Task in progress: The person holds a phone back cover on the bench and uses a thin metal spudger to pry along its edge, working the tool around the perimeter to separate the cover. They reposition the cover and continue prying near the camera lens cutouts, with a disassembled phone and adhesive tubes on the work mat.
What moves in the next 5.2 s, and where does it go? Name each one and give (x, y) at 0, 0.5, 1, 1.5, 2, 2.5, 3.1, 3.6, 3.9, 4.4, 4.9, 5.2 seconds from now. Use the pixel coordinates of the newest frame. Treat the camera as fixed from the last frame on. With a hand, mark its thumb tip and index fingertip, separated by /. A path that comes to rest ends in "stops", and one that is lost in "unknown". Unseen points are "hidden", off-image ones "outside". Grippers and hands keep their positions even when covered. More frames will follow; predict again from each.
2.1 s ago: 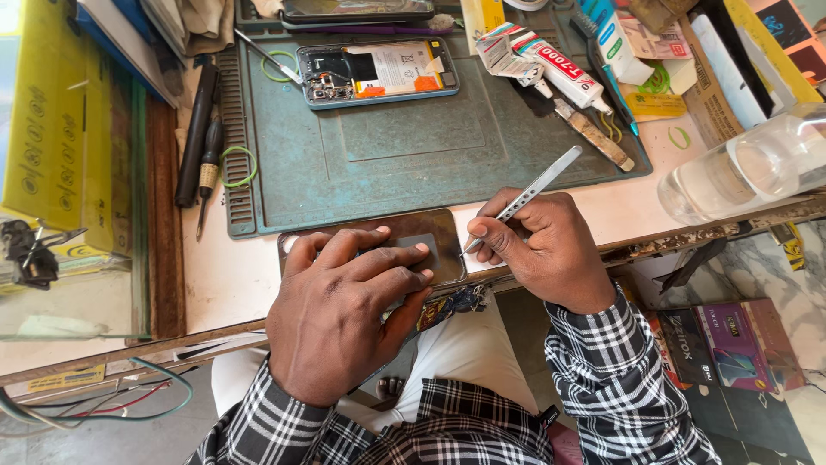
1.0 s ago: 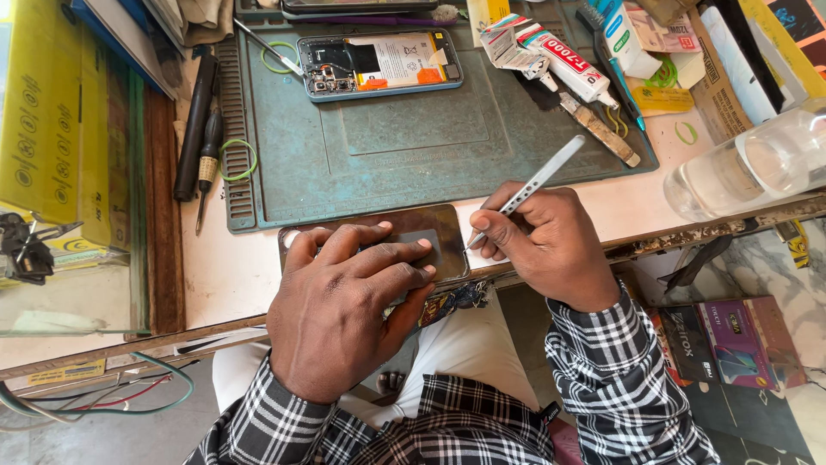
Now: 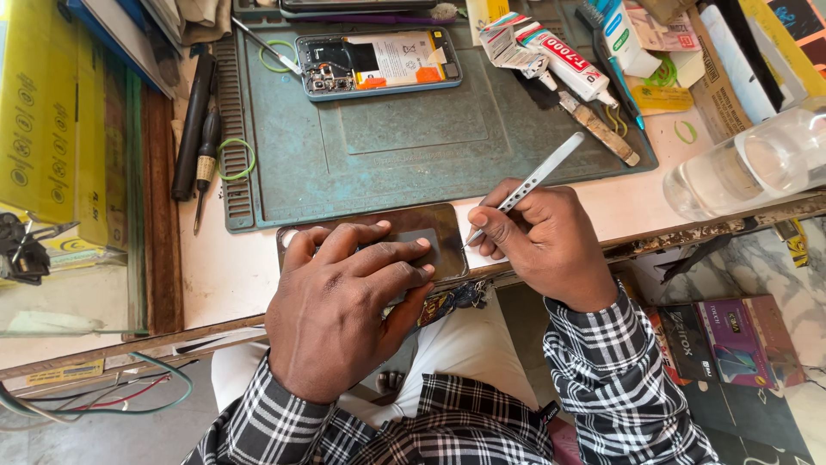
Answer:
metal tweezers with perforated handle: (524, 190) (519, 188) (517, 190) (517, 191) (523, 190) (533, 209) (542, 214) (543, 212) (537, 215) stops
right hand: (477, 214)/(479, 227) (474, 217)/(476, 232) (474, 218)/(478, 234) (475, 219)/(477, 234) (478, 215)/(479, 229) (480, 233)/(484, 233) (484, 238)/(489, 239) (491, 240)/(491, 239) (481, 242)/(487, 243) (486, 240)/(489, 243) (487, 233)/(487, 239) (482, 239)/(489, 244)

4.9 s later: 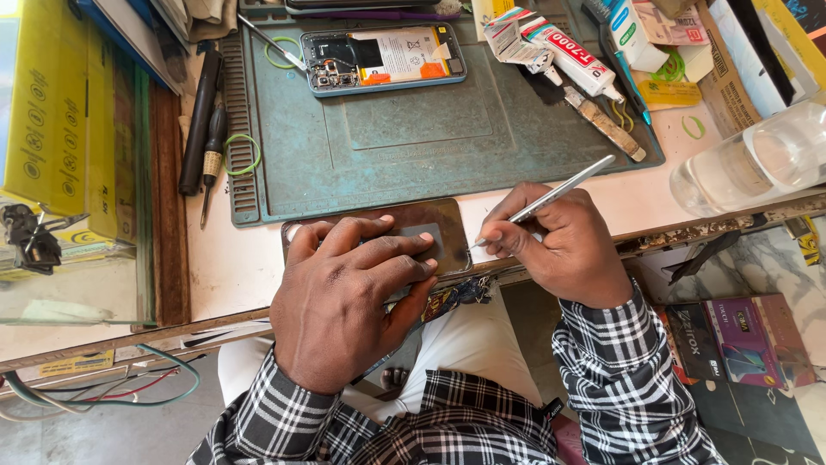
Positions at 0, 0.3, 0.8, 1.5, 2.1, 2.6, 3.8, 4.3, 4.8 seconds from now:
metal tweezers with perforated handle: (542, 201) (538, 205) (539, 198) (541, 197) (552, 192) (569, 225) (576, 279) (545, 288) (539, 293)
dark brown phone back cover: (378, 243) (377, 242) (377, 243) (379, 243) (377, 243) (371, 248) (360, 258) (361, 247) (365, 242)
left hand: (430, 285)/(428, 268) (431, 285)/(428, 268) (430, 287)/(428, 268) (432, 286)/(430, 268) (431, 286)/(429, 269) (425, 293)/(424, 272) (413, 298)/(411, 273) (416, 289)/(414, 268) (419, 292)/(417, 265)
right hand: (489, 227)/(489, 232) (484, 232)/(491, 238) (489, 225)/(489, 237) (490, 220)/(491, 229) (502, 214)/(498, 219) (526, 238)/(516, 195) (513, 267)/(517, 254) (484, 283)/(499, 273) (479, 282)/(496, 276)

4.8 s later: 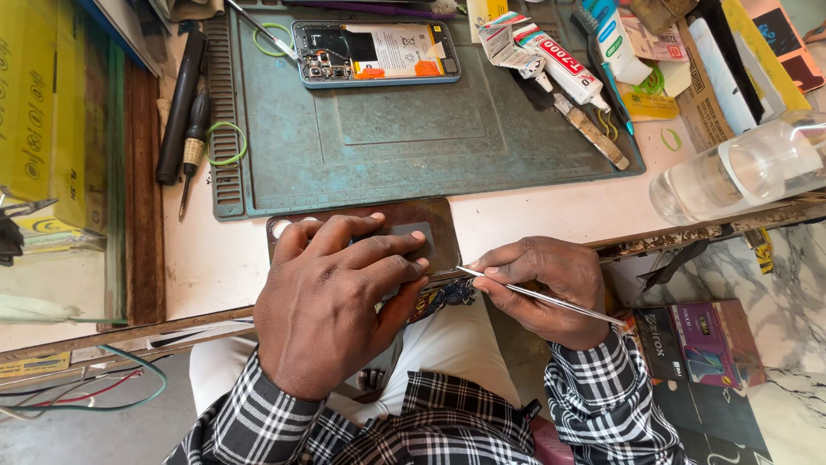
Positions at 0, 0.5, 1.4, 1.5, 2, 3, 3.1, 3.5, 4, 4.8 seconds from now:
metal tweezers with perforated handle: (539, 296) (540, 298) (535, 299) (539, 295) (536, 298) (545, 288) (543, 290) (546, 288) (555, 283) (558, 285)
right hand: (479, 283)/(496, 278) (479, 285)/(501, 280) (476, 284)/(499, 281) (479, 283)/(499, 276) (475, 282)/(497, 279) (483, 274)/(503, 273) (482, 276)/(500, 274) (484, 277)/(501, 275) (488, 267)/(514, 273) (490, 273)/(513, 277)

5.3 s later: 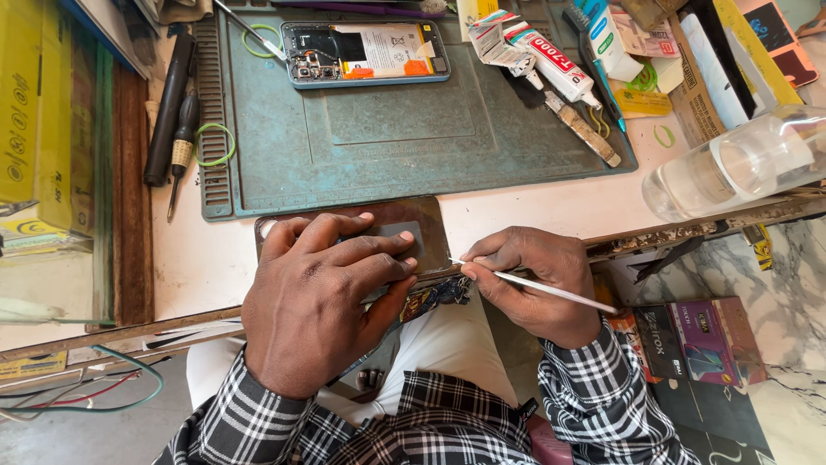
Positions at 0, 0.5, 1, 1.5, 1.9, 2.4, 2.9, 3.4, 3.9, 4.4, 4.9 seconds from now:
metal tweezers with perforated handle: (534, 285) (530, 286) (533, 284) (534, 282) (532, 278) (527, 281) (526, 281) (527, 277) (534, 276) (525, 294) (515, 298)
left hand: (411, 284)/(407, 257) (407, 287)/(406, 263) (407, 292)/(406, 265) (406, 291)/(404, 266) (408, 287)/(406, 263) (407, 287)/(405, 263) (405, 284)/(403, 263) (406, 280)/(401, 261) (408, 283)/(406, 257) (420, 303)/(417, 267) (421, 309)/(414, 290)
right hand: (469, 271)/(488, 272) (466, 269)/(486, 272) (468, 266)/(487, 271) (468, 268)/(489, 271) (468, 261)/(487, 266) (464, 261)/(485, 264) (462, 259)/(486, 267) (465, 259)/(487, 266) (468, 263)/(486, 261) (465, 316)/(480, 286) (459, 334)/(463, 293)

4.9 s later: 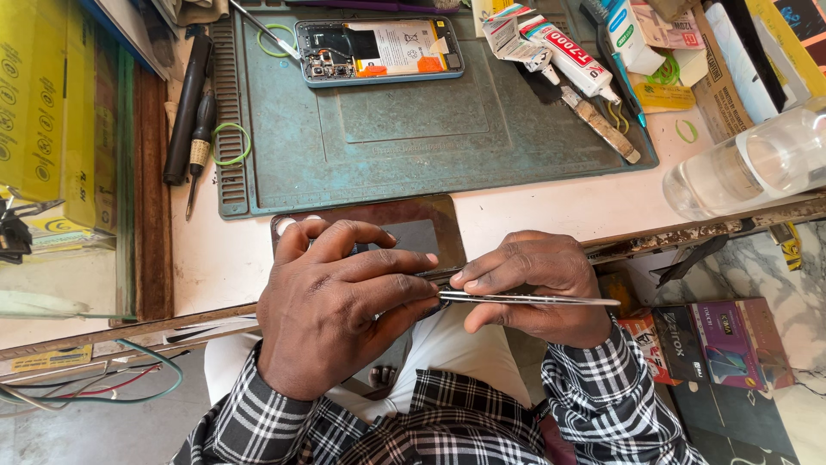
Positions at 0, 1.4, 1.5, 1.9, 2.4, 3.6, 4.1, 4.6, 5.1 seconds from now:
metal tweezers with perforated handle: (529, 298) hidden hidden (613, 339) (543, 304) hidden (473, 259) (468, 262) (464, 265)
dark brown phone back cover: (369, 236) (380, 252) (380, 252) (380, 252) (381, 251) (376, 237) stops
left hand: (434, 308)/(426, 289) (436, 303)/(431, 295) (415, 305)/(410, 297) (407, 335)/(393, 320) (336, 353)/(308, 362) (408, 275)/(398, 259) (412, 273)/(400, 257) (412, 276)/(401, 258) (408, 278)/(396, 260)
right hand: (472, 333)/(476, 292) outside outside (521, 320)/(524, 300) (482, 309)/(495, 264) (506, 268)/(486, 252) (500, 269)/(480, 252) (496, 266)/(478, 250) (491, 273)/(480, 257)

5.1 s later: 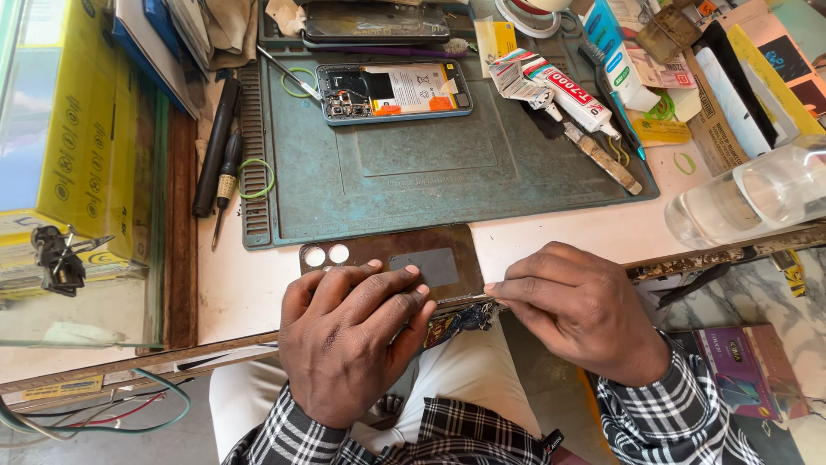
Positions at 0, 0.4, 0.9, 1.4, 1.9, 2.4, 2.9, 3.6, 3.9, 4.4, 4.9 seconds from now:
right hand: (509, 303)/(498, 288) (502, 303)/(490, 289) (504, 304)/(495, 289) (499, 305)/(486, 285) (503, 312)/(482, 289) (501, 311)/(488, 291) (499, 311)/(479, 287) (502, 319)/(493, 301) (494, 314)/(487, 297) (495, 308)/(482, 294) (496, 313)/(496, 297)

